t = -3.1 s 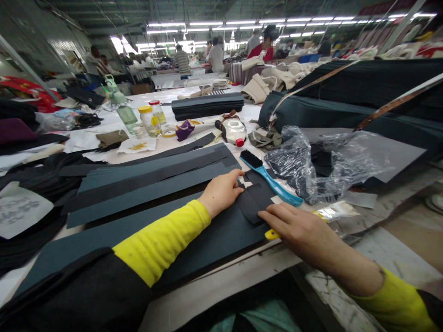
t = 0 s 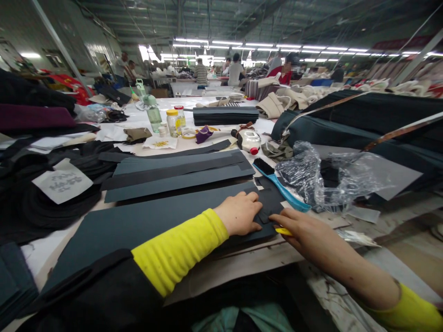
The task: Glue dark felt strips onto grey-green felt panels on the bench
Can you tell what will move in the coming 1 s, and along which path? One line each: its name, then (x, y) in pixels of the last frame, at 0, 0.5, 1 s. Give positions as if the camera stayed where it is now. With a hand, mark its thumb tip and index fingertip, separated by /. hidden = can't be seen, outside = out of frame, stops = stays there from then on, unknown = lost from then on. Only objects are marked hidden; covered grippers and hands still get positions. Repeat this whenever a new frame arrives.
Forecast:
yellow-handled glue brush: (285, 231) (295, 232) (170, 185)
left hand: (262, 230)/(262, 209) (264, 230)/(266, 213) (119, 275)/(127, 258)
right hand: (287, 229)/(272, 222) (291, 225)/(275, 221) (148, 182)/(158, 184)

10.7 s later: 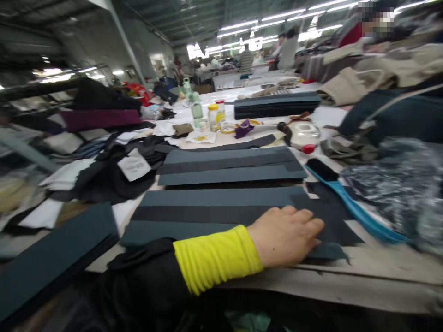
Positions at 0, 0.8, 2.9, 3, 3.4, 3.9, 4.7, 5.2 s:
yellow-handled glue brush: hidden hidden hidden hidden hidden (415, 176) (396, 195) outside
grey-green felt panel: (55, 258) outside (227, 220) (228, 220) (221, 221) (203, 207) stops
left hand: (322, 243)/(318, 230) (102, 242)/(102, 234) (117, 243)/(136, 236) (117, 242)/(135, 236) (114, 241)/(131, 237) (269, 220)/(276, 215) (296, 229)/(294, 214) (295, 228)/(294, 214)

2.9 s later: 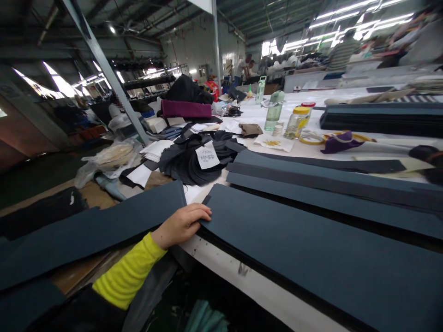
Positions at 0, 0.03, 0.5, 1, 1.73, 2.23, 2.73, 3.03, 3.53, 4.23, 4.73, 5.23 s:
grey-green felt panel: (318, 254) (319, 254) (289, 244) (278, 221) stops
left hand: (196, 221)/(211, 222) (195, 221)/(210, 222) (191, 218)/(204, 220) (436, 302)/outside outside outside outside outside unknown

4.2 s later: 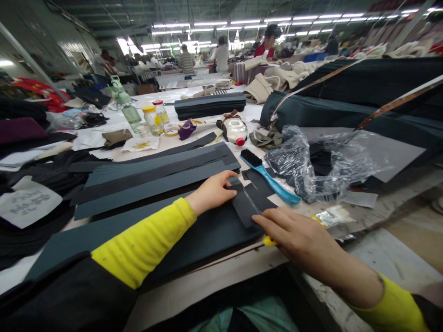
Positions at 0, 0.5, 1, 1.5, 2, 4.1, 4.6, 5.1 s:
yellow-handled glue brush: (271, 241) (270, 230) (267, 228) (189, 222) (69, 212) hidden hidden hidden
short dark felt patch: (244, 205) (244, 201) (245, 201) (231, 204) stops
left hand: (236, 194)/(239, 178) (235, 190)/(236, 174) (235, 190)/(239, 174) (239, 239)/(236, 209) (52, 319)/(62, 301) (55, 271)/(69, 258) (189, 163)/(184, 162) (172, 166)/(171, 168)
right hand: (277, 225)/(258, 222) (274, 219)/(258, 217) (268, 218)/(255, 216) unknown

